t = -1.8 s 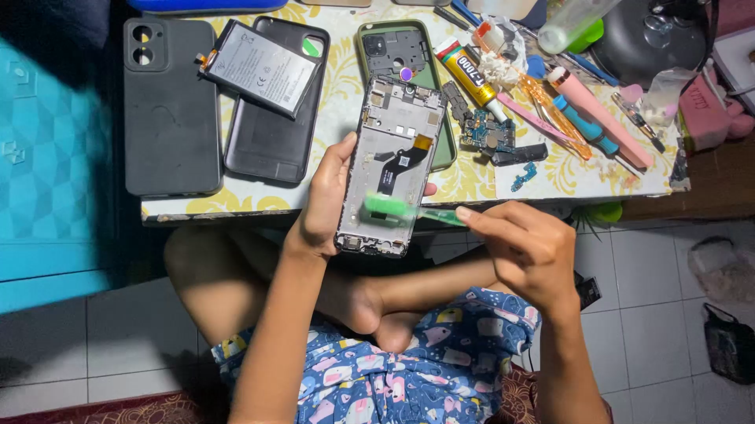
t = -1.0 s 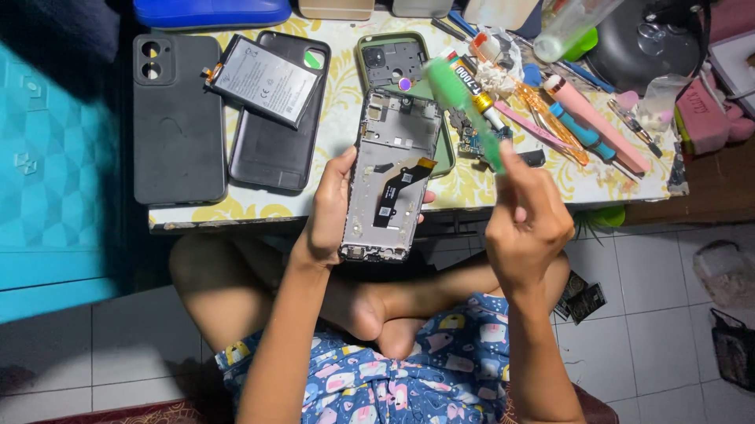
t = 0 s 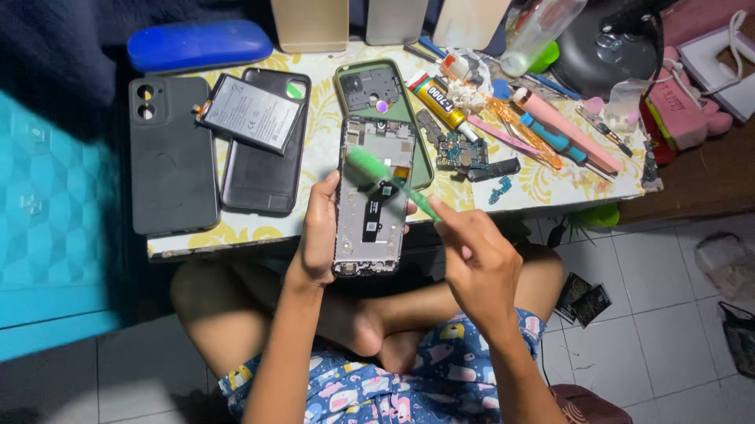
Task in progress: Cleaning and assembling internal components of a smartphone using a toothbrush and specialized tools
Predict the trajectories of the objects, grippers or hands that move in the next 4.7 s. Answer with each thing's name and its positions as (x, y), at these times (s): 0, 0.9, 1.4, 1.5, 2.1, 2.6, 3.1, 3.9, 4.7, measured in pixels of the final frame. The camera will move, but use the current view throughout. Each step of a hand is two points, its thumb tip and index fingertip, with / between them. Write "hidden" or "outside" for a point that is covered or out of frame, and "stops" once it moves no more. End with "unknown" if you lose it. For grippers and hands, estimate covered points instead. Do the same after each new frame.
green toothbrush: (413, 196) (489, 131) (486, 116) (487, 115) (485, 117) (438, 158) (402, 190) (372, 196) (371, 194)
phone screen assembly with metal frame and flex cable: (374, 197) (359, 191) (358, 193) (359, 194) (358, 193) (362, 196) (370, 198) stops
left hand: (341, 179)/(381, 168) (324, 174)/(361, 157) (325, 175)/(364, 158) (325, 175)/(364, 156) (324, 174)/(363, 156) (385, 196)/(376, 158) (372, 197)/(361, 166) (395, 203)/(373, 159) (376, 200)/(367, 165)
right hand: (441, 225)/(431, 205) (507, 178)/(510, 141) (510, 151)/(517, 128) (506, 149)/(514, 128) (498, 149)/(504, 132) (460, 202)/(457, 167) (434, 227)/(427, 202) (401, 242)/(393, 213) (395, 248)/(391, 213)

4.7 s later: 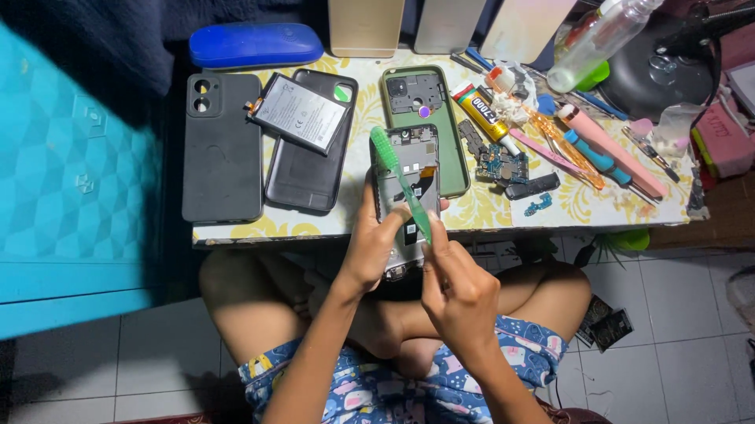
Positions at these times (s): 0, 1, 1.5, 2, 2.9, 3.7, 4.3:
green toothbrush: (410, 197) (449, 199) (459, 188) (455, 182) (435, 196) (523, 215) (482, 209)
phone screen assembly with metal frame and flex cable: (407, 201) (402, 203) (403, 200) (402, 203) (404, 201) (409, 177) (388, 171)
left hand: (413, 202)/(406, 168) (412, 205)/(394, 171) (419, 200)/(407, 171) (424, 205)/(411, 172) (412, 202)/(399, 167) (412, 181)/(357, 144) (336, 157)/(431, 145)
right hand: (430, 252)/(430, 217) (470, 238)/(469, 210) (473, 234)/(475, 206) (471, 231)/(473, 201) (457, 243)/(456, 214) (440, 236)/(455, 230) (489, 249)/(490, 214)

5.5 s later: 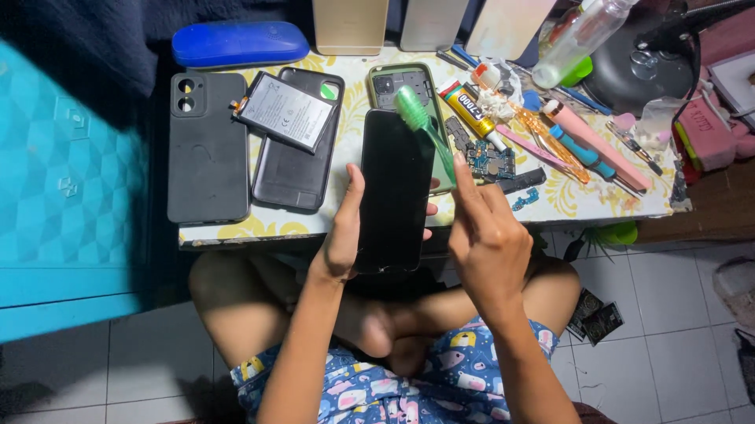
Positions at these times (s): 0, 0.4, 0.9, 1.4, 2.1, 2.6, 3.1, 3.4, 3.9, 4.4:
green toothbrush: (445, 155) (426, 174) (425, 183) (445, 195) (452, 225) (481, 206) (473, 178) (506, 165) (421, 174) (416, 179)
phone screen assembly with metal frame and flex cable: (394, 191) (399, 196) (395, 194) (387, 194) (382, 189) (381, 192) (394, 155) (401, 157) (405, 181) (405, 180)
left hand: (351, 162)/(425, 173) (357, 179)/(425, 181) (353, 163)/(426, 175) (340, 161)/(412, 175) (334, 157)/(407, 170) (347, 170)/(405, 164) (400, 173)/(362, 130) (403, 172)/(362, 125) (404, 194)/(375, 156) (399, 192)/(373, 157)
right hand: (464, 198)/(458, 158) (446, 206)/(434, 172) (446, 217)/(436, 188) (465, 217)/(453, 195) (487, 246)/(464, 228) (437, 259)/(473, 195) (434, 214)/(433, 221) (499, 198)/(504, 161) (437, 208)/(428, 184) (435, 214)/(424, 192)

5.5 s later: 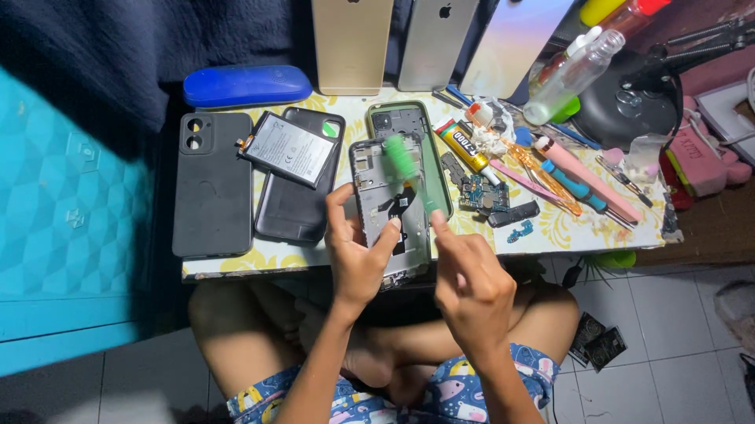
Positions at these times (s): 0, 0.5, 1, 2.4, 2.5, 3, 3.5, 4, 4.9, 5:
green toothbrush: (427, 203) (423, 206) (453, 209) (453, 220) (452, 208) (497, 193) (459, 225) (463, 233) (481, 236) (455, 235)
left hand: (395, 221)/(360, 195) (394, 222)/(359, 197) (397, 227)/(368, 189) (396, 227)/(362, 199) (396, 227)/(362, 201) (394, 229)/(365, 194) (394, 228)/(364, 193) (395, 229)/(365, 194) (416, 228)/(362, 185) (416, 231)/(362, 186)
right hand: (449, 254)/(436, 218) (446, 252)/(433, 218) (463, 238)/(456, 211) (470, 261)/(460, 235) (467, 249)/(456, 222) (505, 231)/(504, 202) (479, 248)/(464, 236) (472, 252)/(468, 228) (485, 262)/(488, 233) (464, 260)/(460, 235)

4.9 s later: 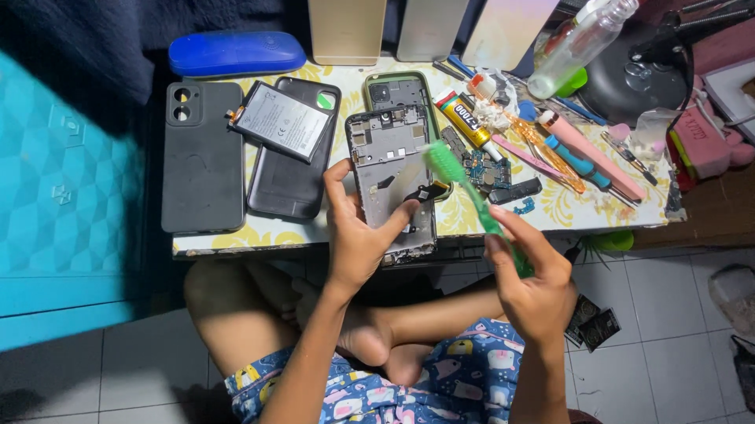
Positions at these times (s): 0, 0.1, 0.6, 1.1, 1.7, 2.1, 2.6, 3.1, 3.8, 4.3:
green toothbrush: (484, 213) (457, 212) (441, 203) (393, 214) (432, 178) (417, 185) (408, 199) (452, 179) (440, 184) (555, 140)
left hand: (416, 206)/(360, 160) (417, 208)/(360, 162) (420, 210)/(365, 169) (423, 207)/(355, 165) (421, 208)/(371, 171) (413, 206)/(367, 171) (404, 208)/(359, 171) (414, 198)/(359, 169) (406, 196)/(358, 169) (393, 190)/(354, 165)
right hand: (487, 241)/(491, 210) (465, 238)/(463, 212) (455, 236)/(447, 219) (421, 246)/(401, 227) (447, 214)/(439, 191) (436, 226)/(424, 201) (431, 236)/(417, 216) (462, 212)/(456, 187) (448, 211)/(443, 192) (562, 169)/(568, 137)

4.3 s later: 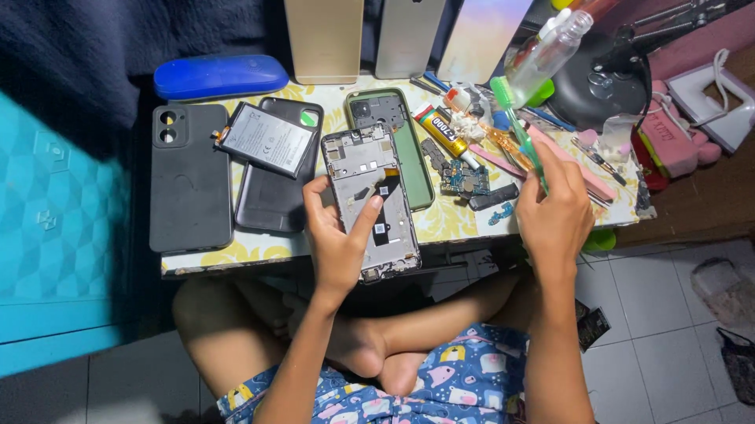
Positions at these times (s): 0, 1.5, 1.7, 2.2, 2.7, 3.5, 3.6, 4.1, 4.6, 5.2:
phone screen assembly with metal frame and flex cable: (370, 204) (359, 193) (293, 181) (292, 152) (333, 175) (339, 179) stops
left hand: (377, 199)/(338, 177) (352, 189)/(319, 169) (288, 174)/(242, 152) (287, 137)/(240, 111) (331, 162)/(287, 126) (330, 159)/(288, 139) (319, 128)/(289, 108) (354, 100)/(356, 88) (360, 126)/(354, 97) (367, 137)/(350, 103)
right hand: (535, 172)/(538, 142) (433, 187)/(424, 172) (430, 188)/(420, 175) (429, 187)/(418, 180) (437, 184)/(425, 181) (432, 156)/(428, 148) (425, 115)/(418, 102) (399, 107)/(397, 92) (403, 120)/(390, 93) (394, 116)/(384, 89)

